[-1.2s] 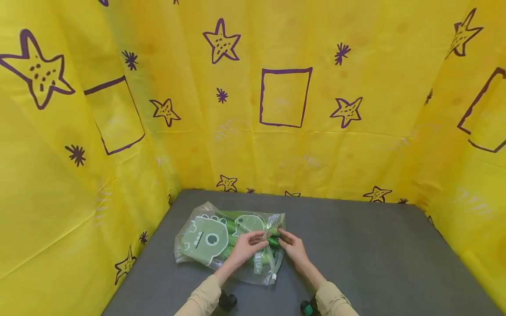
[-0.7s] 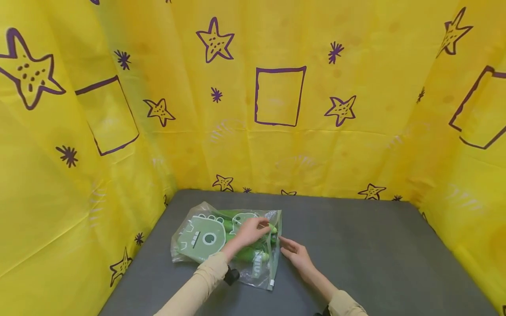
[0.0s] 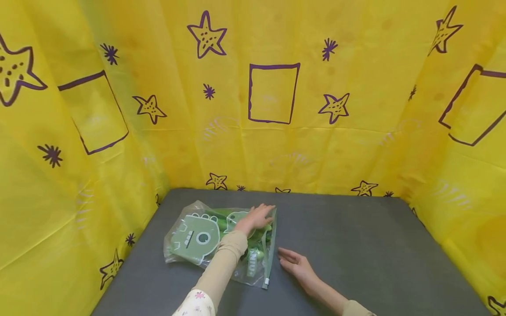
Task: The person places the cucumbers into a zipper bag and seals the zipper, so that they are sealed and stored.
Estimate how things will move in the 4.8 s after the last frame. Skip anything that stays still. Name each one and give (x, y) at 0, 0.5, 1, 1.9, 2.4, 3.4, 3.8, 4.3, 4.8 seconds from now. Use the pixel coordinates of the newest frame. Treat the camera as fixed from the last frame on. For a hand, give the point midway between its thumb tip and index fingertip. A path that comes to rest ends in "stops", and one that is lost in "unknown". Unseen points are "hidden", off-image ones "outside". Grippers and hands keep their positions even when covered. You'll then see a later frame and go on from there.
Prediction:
clear dinosaur-print zipper bag of cucumbers: (221, 243) (226, 237) (249, 223) (283, 206) (278, 208) (271, 214) (272, 216) (273, 215) (276, 214)
left hand: (272, 213) (269, 196) (269, 175) (242, 151) (226, 152) (314, 175) (298, 174) (265, 171) (248, 169)
right hand: (277, 258) (281, 258) (299, 247) (342, 170) (334, 171) (316, 178) (320, 178) (325, 177) (330, 179)

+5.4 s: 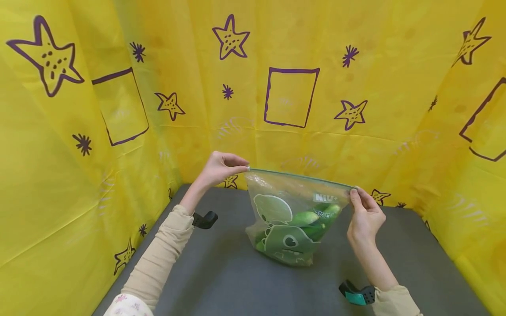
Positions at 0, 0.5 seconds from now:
right hand: (353, 188) (366, 193)

